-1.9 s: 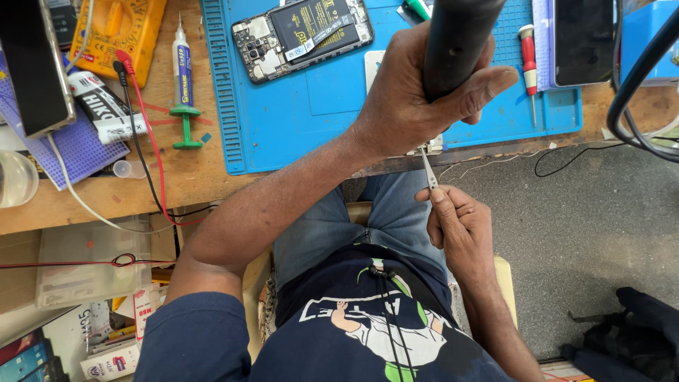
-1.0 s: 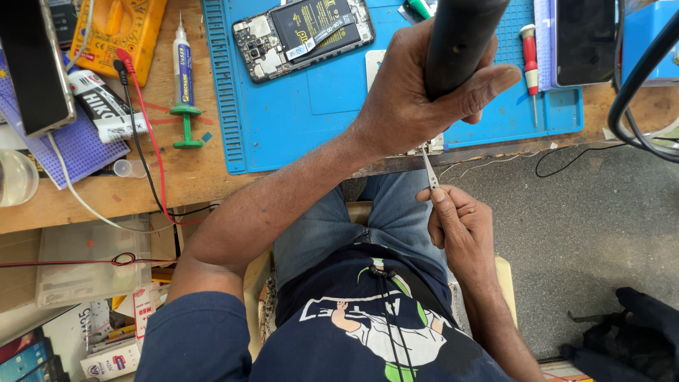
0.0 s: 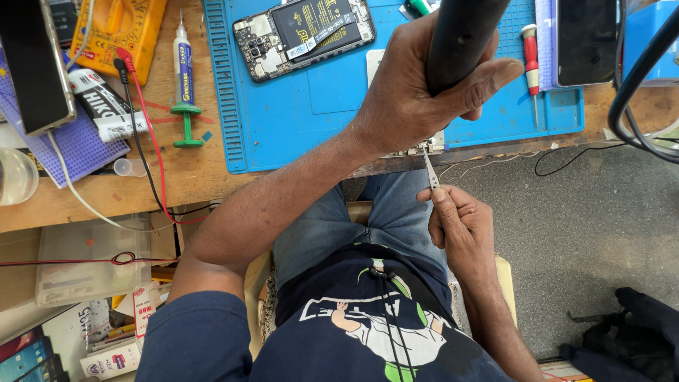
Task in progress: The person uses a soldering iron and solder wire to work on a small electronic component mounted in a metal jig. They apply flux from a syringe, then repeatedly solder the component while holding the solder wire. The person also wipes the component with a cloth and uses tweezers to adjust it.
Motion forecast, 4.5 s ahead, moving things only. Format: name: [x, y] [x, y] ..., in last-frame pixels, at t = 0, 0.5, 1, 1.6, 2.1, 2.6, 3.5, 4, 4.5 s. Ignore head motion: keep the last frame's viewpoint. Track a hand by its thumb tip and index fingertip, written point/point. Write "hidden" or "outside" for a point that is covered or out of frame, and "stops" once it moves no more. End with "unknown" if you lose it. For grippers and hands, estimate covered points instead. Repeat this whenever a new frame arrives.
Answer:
black hot air gun: [463, 42] [468, 37] [466, 39] [466, 38] [468, 36] [474, 33] [469, 36] outside [578, 104]
metal tweezers: [433, 180] [439, 176] [437, 176] [435, 177] [435, 175] [440, 173] [492, 173] [499, 139] outside
tiny metal connector: [424, 146] [424, 146] [424, 146] [424, 146] [424, 146] [432, 136] [488, 135] [416, 111] [416, 111]
left hand: [501, 82]/[487, 79] [506, 78]/[495, 73] [506, 81]/[493, 79] [503, 77]/[490, 75] [506, 77]/[492, 73] [512, 75]/[497, 70] [517, 72]/[494, 75] [525, 42]/outside [614, 85]/[624, 35]

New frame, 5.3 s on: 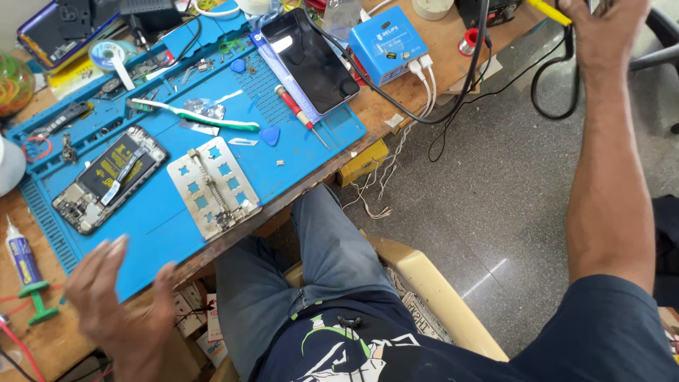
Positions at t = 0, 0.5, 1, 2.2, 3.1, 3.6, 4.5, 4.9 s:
metal jig with small circuit board: [214, 188] [214, 188] [242, 183] [262, 186] [259, 202] [252, 180] [236, 191] [236, 191]
left hand: [172, 265]/[126, 250] [170, 278]/[126, 257] [257, 241]/[226, 208] [246, 229]/[204, 187] [282, 254]/[211, 202] [273, 226]/[207, 176] [200, 284]/[173, 287] [189, 292]/[168, 295]

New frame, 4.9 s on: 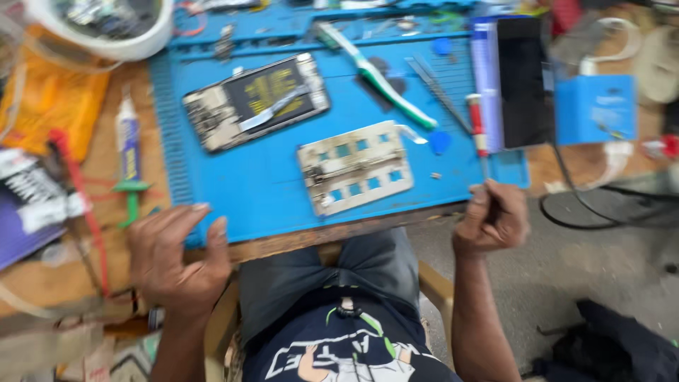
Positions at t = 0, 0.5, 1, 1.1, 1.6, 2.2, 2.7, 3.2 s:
metal jig with small circuit board: [355, 168] [355, 168] [355, 168] [355, 168] [355, 168] [355, 168] [355, 168] [352, 134]
yellow soldering iron: hidden hidden hidden outside outside hidden hidden [521, 173]
left hand: [221, 214]/[202, 209] [216, 200]/[197, 196] [215, 195]/[198, 192] [211, 195]/[195, 189] [197, 179]/[178, 166] [233, 161]/[213, 148] [316, 192]/[276, 106] [329, 183]/[297, 101]
right hand: [490, 188]/[492, 182] [456, 172]/[456, 164] [587, 195]/[592, 188] [606, 201]/[613, 194] outside [580, 110]/[562, 103] [567, 205]/[565, 198] [558, 179]/[538, 174]

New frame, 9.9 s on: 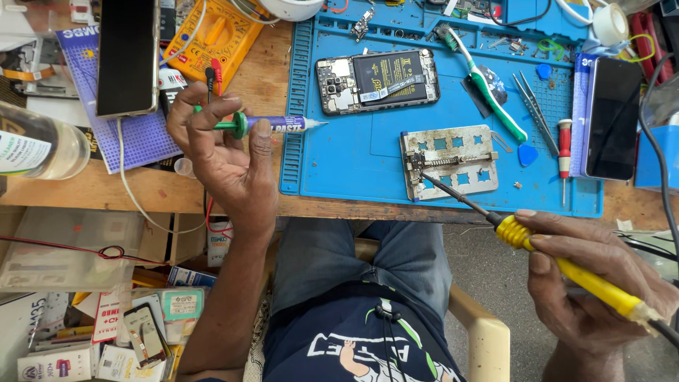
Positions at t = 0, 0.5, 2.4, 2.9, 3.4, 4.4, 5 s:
flux syringe with green plunger: [265, 124] [265, 123] [285, 153] stops
yellow soldering iron: [546, 250] [547, 248] [626, 217] [581, 191] [558, 172] [573, 148] [595, 150]
left hand: [264, 123]/[237, 112] [267, 123]/[238, 111] [338, 94]/[333, 69] unknown
right hand: [535, 238]/[544, 236] [536, 231]/[547, 232] [622, 238]/[617, 225] [607, 196]/[590, 180] [565, 186]/[561, 156] [546, 151]/[552, 119] [575, 150]/[572, 138]

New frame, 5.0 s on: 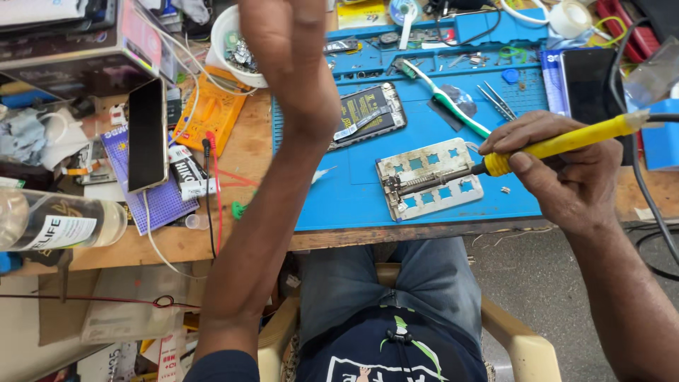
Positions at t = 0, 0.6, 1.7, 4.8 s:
yellow soldering iron: [530, 153] [484, 175] [484, 180] [481, 182]
left hand: [315, 26]/outside [345, 68]/[321, 46] [348, 74]/[321, 40] [351, 84]/[321, 57]
right hand: [513, 155]/[506, 145] [464, 172]/[465, 165] [467, 175]/[466, 169] [468, 177]/[472, 173]

